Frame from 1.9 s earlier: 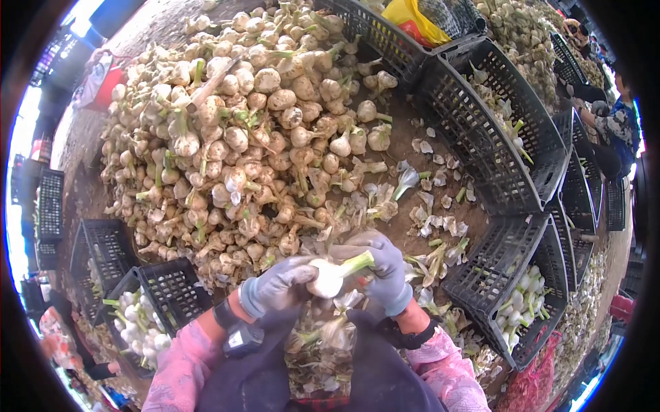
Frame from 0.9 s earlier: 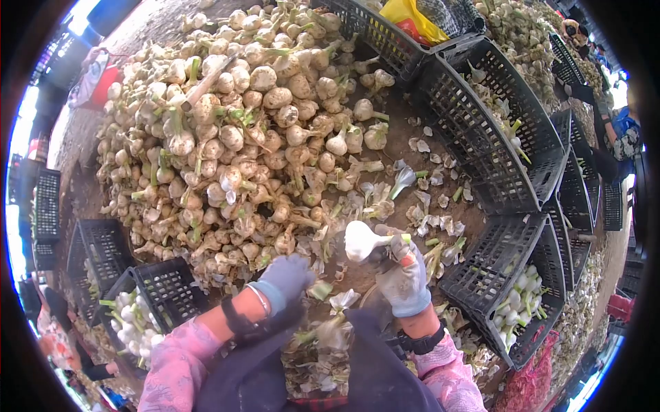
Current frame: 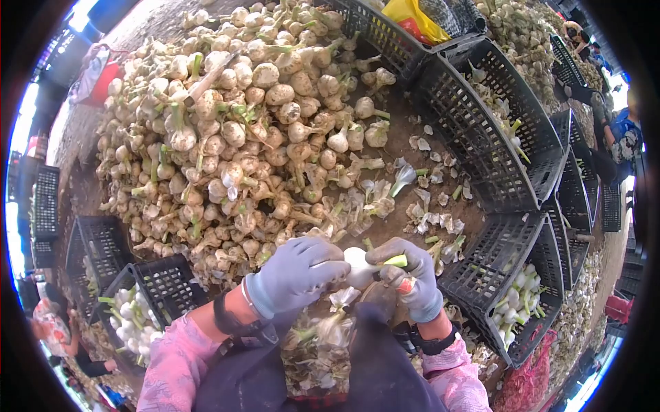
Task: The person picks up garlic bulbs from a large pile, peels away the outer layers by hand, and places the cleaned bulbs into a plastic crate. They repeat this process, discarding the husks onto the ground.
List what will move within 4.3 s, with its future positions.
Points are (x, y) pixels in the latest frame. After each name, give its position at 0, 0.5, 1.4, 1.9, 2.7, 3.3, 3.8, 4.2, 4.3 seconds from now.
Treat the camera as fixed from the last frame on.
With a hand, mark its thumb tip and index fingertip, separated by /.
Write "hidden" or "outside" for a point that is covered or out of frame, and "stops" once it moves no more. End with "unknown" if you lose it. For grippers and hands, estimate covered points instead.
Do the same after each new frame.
garlic bulb with slender stem: hidden hidden hidden (311, 245) (313, 267) (307, 247) (315, 251) (339, 268) (341, 268)
left hand: (330, 280)/(347, 267) (327, 284)/(341, 270) (319, 270)/(318, 253) (322, 261)/(312, 225) (306, 267)/(327, 246) (316, 262)/(305, 229) (327, 269)/(320, 221) (324, 276)/(327, 265) (323, 278)/(325, 269)
right hand: (387, 270)/(375, 258) (374, 273)/(365, 264) (343, 177)/(351, 163) (348, 234)/(334, 224) (335, 265)/(327, 243) (331, 247)/(330, 237) (328, 275)/(331, 250) (348, 265)/(343, 248) (350, 261)/(345, 246)

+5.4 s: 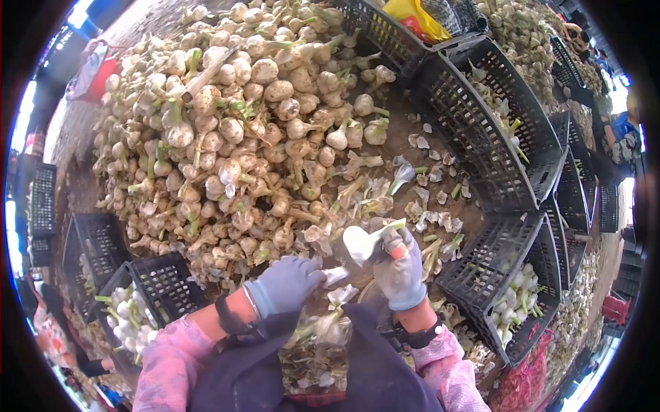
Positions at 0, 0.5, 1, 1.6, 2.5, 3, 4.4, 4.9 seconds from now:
garlic bulb with slender stem: (360, 244) (536, 324) hidden hidden hidden hidden hidden hidden
pale garlic bulb: (337, 138) (337, 138) (323, 175) (307, 239) (300, 241) (301, 235) (337, 238) (561, 339)
left hand: (314, 292)/(320, 280) (309, 274)/(305, 259) (299, 231)/(291, 201) (326, 254)/(307, 213) (296, 246)/(316, 230) (318, 253)/(296, 213) (307, 278)/(318, 265) (298, 273)/(294, 260)
right hand: (389, 230)/(378, 226) (383, 179)/(375, 164) (327, 202)/(329, 175) (325, 232)/(318, 231) (324, 251)/(324, 226) (322, 249)/(324, 227) (362, 241)/(357, 228) (440, 213)/(432, 196)

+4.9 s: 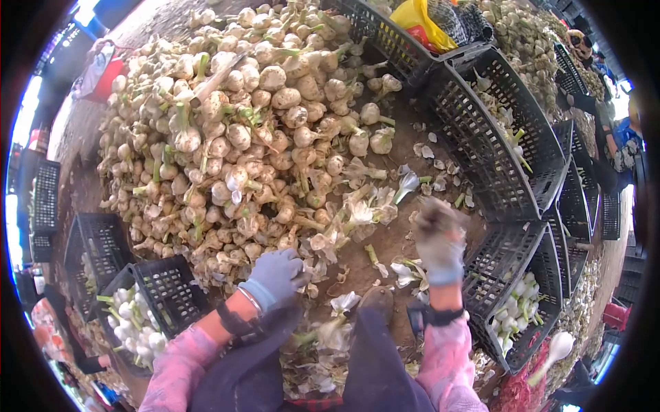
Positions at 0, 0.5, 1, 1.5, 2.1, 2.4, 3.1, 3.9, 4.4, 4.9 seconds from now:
garlic bulb with long stem: (334, 165) (347, 188) (316, 253) (312, 252) (310, 252) (307, 254) (311, 268) (306, 252) (290, 252) (313, 247)
left hand: (302, 280)/(299, 267) (315, 260)/(310, 238) (326, 270)/(310, 223) (326, 271)/(310, 223) (321, 267)/(311, 224) (315, 262)/(318, 233) (306, 252)/(322, 242) (301, 232)/(305, 236) (268, 210)/(296, 214) (296, 245)/(302, 247)
right hand: (444, 223)/(437, 207) (342, 198)/(353, 172) (324, 246)/(320, 253) (328, 251)/(331, 261) (327, 258)/(326, 258) (330, 259)/(325, 243) (331, 270)/(334, 248) (304, 271)/(310, 253) (323, 277)/(320, 230) (316, 261)/(320, 228)

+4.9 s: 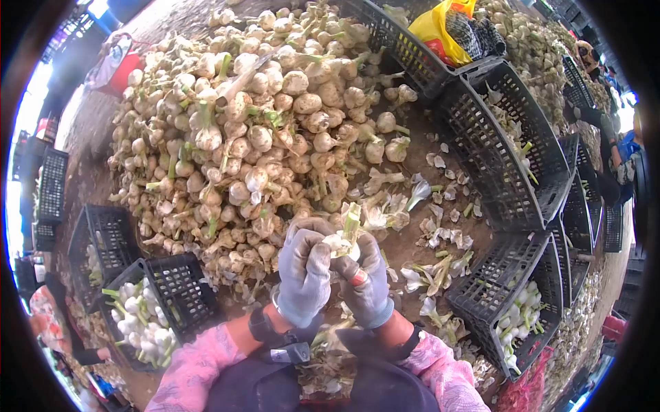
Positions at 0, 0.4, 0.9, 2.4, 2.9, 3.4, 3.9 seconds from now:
garlic bulb with long stem: (343, 247) (335, 248) (377, 251) hidden hidden hidden hidden
garlic bulb with thick green stem: (397, 150) (397, 150) (397, 150) (372, 199) (347, 247) (346, 259) (352, 258)
left hand: (325, 245)/(329, 248) (325, 236)/(329, 237) (370, 314)/(358, 307) (349, 250)/(338, 212) (363, 268)/(343, 224) (350, 270)/(355, 253) (359, 274)/(357, 238)
right hand: (341, 262)/(343, 230) (338, 272)/(334, 241) (396, 232)/(379, 231) (394, 201)/(387, 196) (365, 245)/(355, 237) (363, 252)/(363, 235) (366, 278)/(366, 251)

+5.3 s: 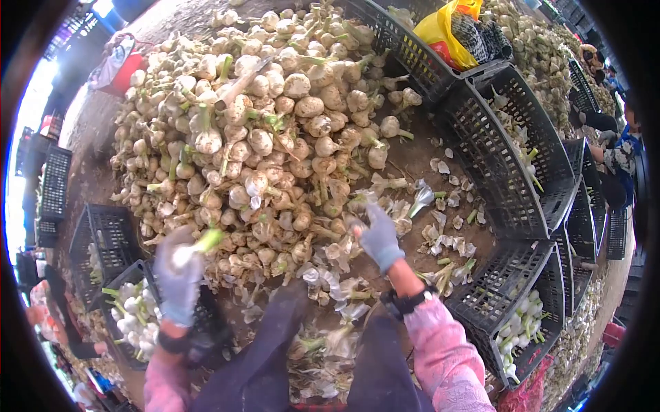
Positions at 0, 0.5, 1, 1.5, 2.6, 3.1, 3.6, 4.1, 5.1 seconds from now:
round garlic bulb: hidden hidden (304, 244) (322, 260) (335, 275) (351, 265) (382, 247) (577, 342) hidden
left hand: (196, 255)/(187, 233) (179, 279)/(167, 256) (322, 268)/(305, 217) (336, 279)/(328, 236) (321, 263)/(330, 246) (330, 290)/(341, 271) (304, 302)/(309, 294) (311, 278)/(311, 265) (341, 281)/(335, 243)
right hand: (348, 222)/(355, 202) (322, 175)/(327, 150) (344, 248)/(327, 238) (340, 259)/(332, 246) (352, 273)/(348, 256) (357, 288)/(353, 270) (417, 244)/(400, 237) (504, 249)/(492, 231) (347, 259)/(339, 269)

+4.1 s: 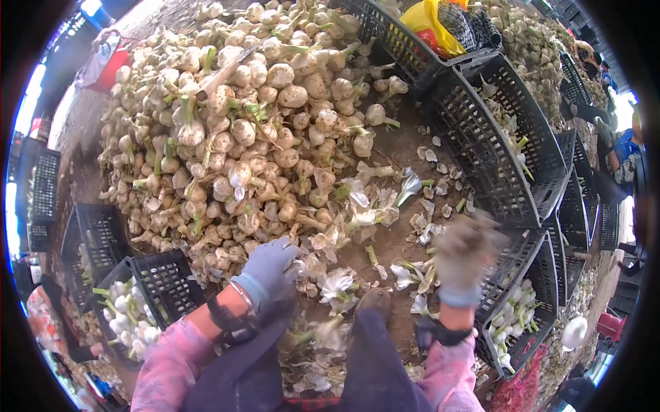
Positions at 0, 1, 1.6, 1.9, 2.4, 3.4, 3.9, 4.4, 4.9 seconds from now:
small garlic bulb: hidden (318, 255) (316, 252) (320, 255) (313, 264) (305, 286) (307, 278) (288, 279) (301, 261)
left hand: (297, 269)/(297, 256) (326, 272)/(319, 232) (320, 268)/(313, 223) (322, 264)/(316, 223) (293, 247)/(324, 272) (303, 284)/(314, 268) (311, 276)/(320, 269) (275, 273)/(295, 265) (292, 261)/(304, 249)
right hand: (495, 236)/(481, 218) (331, 249)/(324, 259) (337, 257)/(328, 251) (332, 252)/(330, 247) (336, 256)/(336, 238) (349, 263)/(328, 252) (357, 271)/(336, 258) (374, 263)/(372, 239) (325, 260)/(317, 249)

